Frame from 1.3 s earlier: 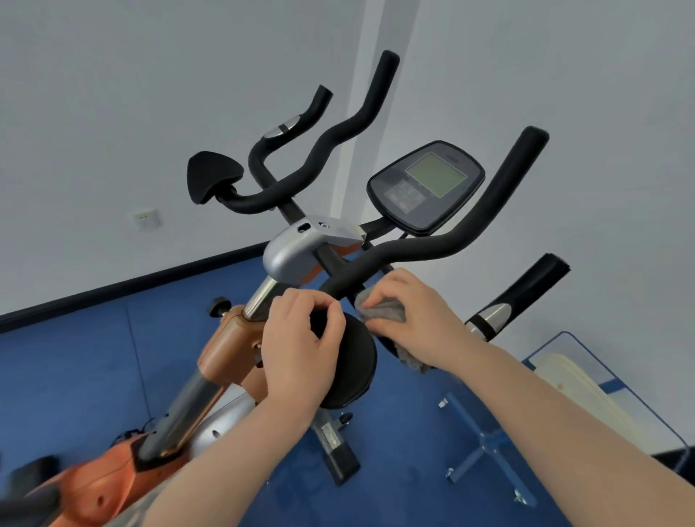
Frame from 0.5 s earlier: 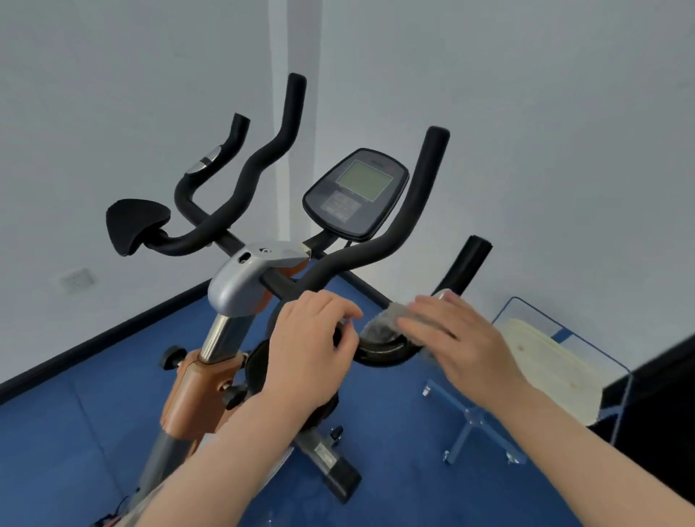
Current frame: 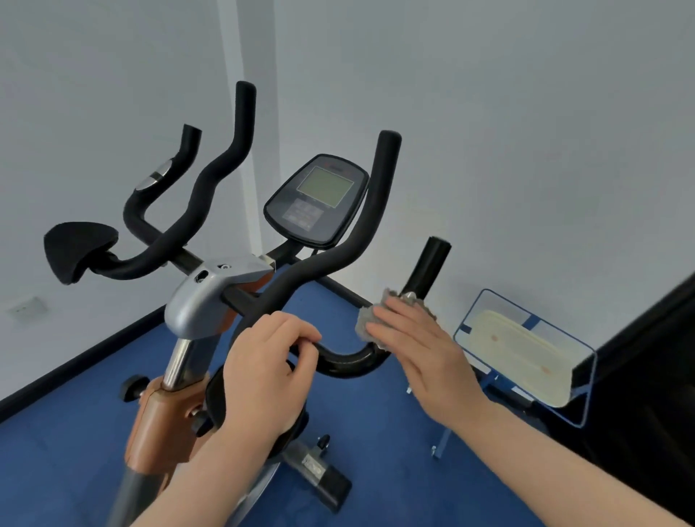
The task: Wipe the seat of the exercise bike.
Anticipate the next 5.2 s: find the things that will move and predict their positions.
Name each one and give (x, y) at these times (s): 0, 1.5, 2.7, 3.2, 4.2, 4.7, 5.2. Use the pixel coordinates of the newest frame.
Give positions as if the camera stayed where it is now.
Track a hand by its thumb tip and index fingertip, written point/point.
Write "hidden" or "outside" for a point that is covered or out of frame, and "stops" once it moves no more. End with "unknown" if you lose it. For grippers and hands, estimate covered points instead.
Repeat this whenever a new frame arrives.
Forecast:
grey cleaning cloth: (387, 318) (304, 353) (422, 273) (420, 258) (336, 361) (285, 334) (263, 402)
left hand: (302, 338)/(316, 341) (249, 352)/(264, 349) (350, 321)/(361, 320) (335, 324)/(347, 323) (247, 358)/(250, 352) (232, 356)/(243, 358) (219, 363)/(243, 361)
right hand: (396, 336)/(374, 318) (268, 314)/(288, 315) (446, 261)/(430, 244) (440, 219)/(425, 235) (320, 361)/(322, 342) (266, 326)/(269, 323) (247, 407)/(251, 395)

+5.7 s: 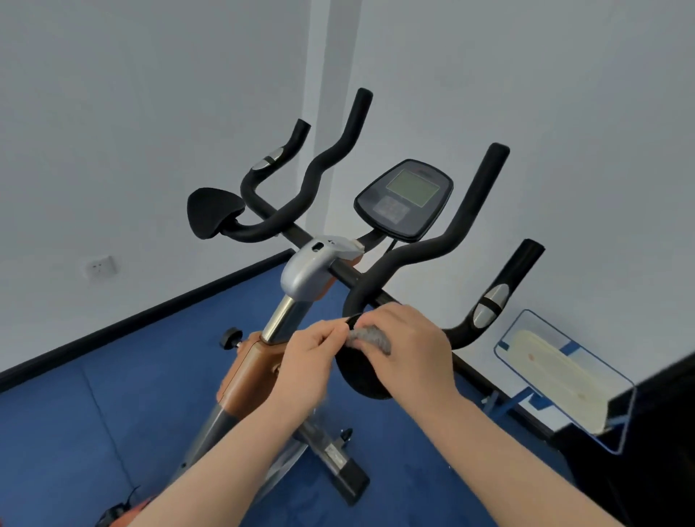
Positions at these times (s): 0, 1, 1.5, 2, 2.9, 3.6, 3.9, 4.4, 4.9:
grey cleaning cloth: (370, 340) (369, 276) (361, 297) (397, 257) (451, 291) (503, 286) (515, 287) (485, 303) (512, 413)
left hand: (343, 324)/(366, 327) (347, 322)/(363, 317) (345, 322)/(363, 319) (383, 282)/(380, 280) (381, 310)/(395, 317) (383, 317)/(408, 322) (419, 308)/(443, 305) (498, 294)/(482, 271) (496, 386)/(472, 399)
right hand: (352, 346)/(358, 333) (365, 282)/(349, 264) (355, 306)/(336, 304) (396, 258)/(381, 251) (457, 293)/(435, 280) (506, 284)/(499, 272) (509, 284)/(502, 265) (490, 319)/(479, 285) (507, 374)/(481, 372)

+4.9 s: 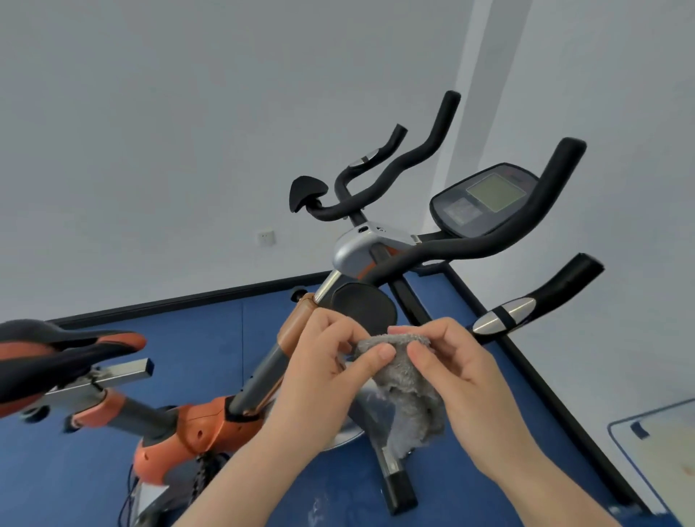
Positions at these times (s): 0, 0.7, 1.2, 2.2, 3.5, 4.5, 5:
grey cleaning cloth: (405, 382) outside outside outside outside outside outside
left hand: (392, 348)/(376, 357) outside outside outside outside outside outside
right hand: (411, 345)/(395, 339) outside outside outside outside outside outside

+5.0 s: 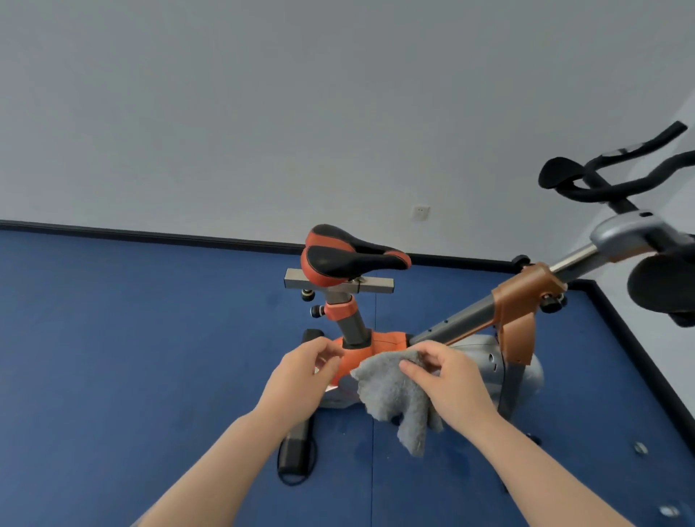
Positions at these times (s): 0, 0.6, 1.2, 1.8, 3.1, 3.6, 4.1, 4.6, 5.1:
grey cleaning cloth: (396, 393) (385, 293) (321, 256) (322, 248) (340, 258) (346, 258) (393, 258) (383, 263) (354, 253)
left hand: (336, 358)/(347, 357) (330, 280)/(341, 278) (302, 245)/(312, 238) (303, 246)/(306, 246) (312, 245)/(319, 246) (311, 249)/(316, 248) (313, 241)/(321, 246) (301, 243)/(309, 241) (298, 237)/(308, 243)
right hand: (401, 363)/(401, 360) (392, 271)/(395, 269) (313, 241)/(320, 238) (304, 248)/(318, 240) (334, 250)/(360, 251) (346, 247)/(373, 254) (396, 248)/(408, 246) (390, 235)/(391, 256) (351, 222)/(354, 241)

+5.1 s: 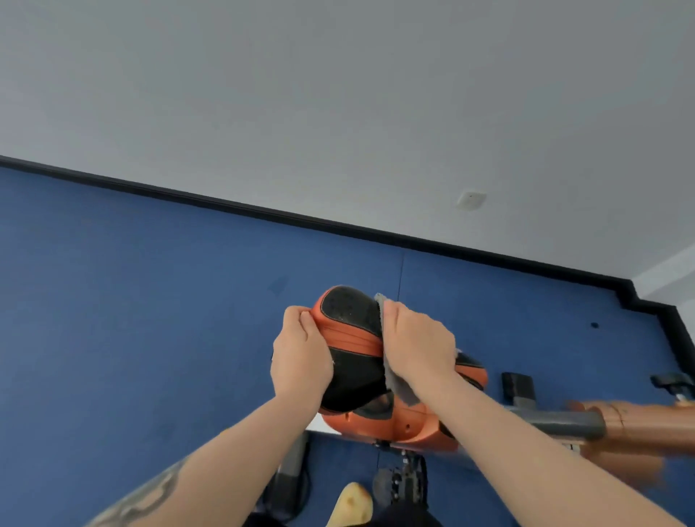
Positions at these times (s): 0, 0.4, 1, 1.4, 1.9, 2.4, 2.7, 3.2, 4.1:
grey cleaning cloth: (391, 353) (370, 325) (354, 329) (356, 314) (348, 321) (370, 306) (354, 296) (372, 295) (352, 359)
left hand: (297, 313)/(314, 321) (295, 319)/(311, 324) (304, 336)/(316, 342) (326, 346)/(310, 360) (327, 347)/(315, 357) (325, 352)/(320, 310) (320, 330)/(330, 304) (324, 303)/(341, 286) (376, 303)/(403, 313)
right hand: (393, 297)/(393, 322) (368, 281)/(362, 297) (315, 293)/(319, 314) (312, 298)/(316, 314) (307, 293)/(318, 311) (348, 315)/(347, 288) (360, 288)/(352, 292) (371, 298)/(368, 276) (315, 342)/(320, 337)

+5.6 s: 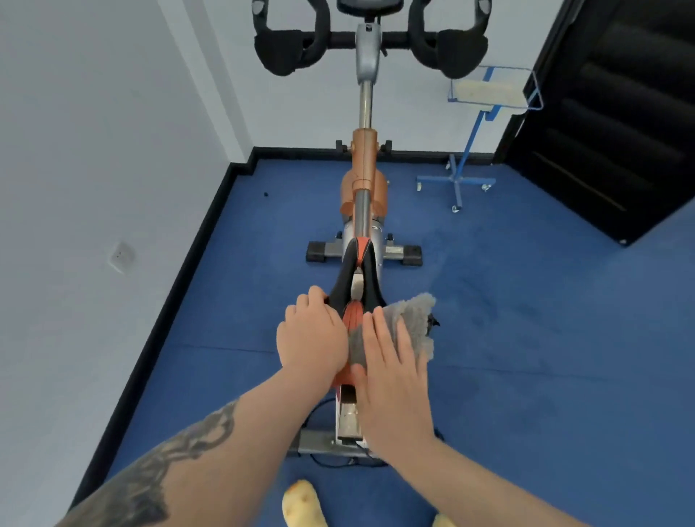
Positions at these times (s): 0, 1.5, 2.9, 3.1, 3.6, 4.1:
grey cleaning cloth: (396, 331) (387, 337) (350, 266) (345, 263) (349, 262) (354, 316)
left hand: (318, 304)/(323, 303) (316, 298)/(328, 296) (309, 313)/(320, 304) (305, 316)/(318, 308) (301, 323)/(313, 311) (327, 353)/(290, 379)
right hand: (358, 362)/(370, 312) (400, 324)/(406, 322) (330, 279)/(322, 290) (336, 250)/(346, 270) (342, 245)/(346, 258) (309, 311)/(304, 316)

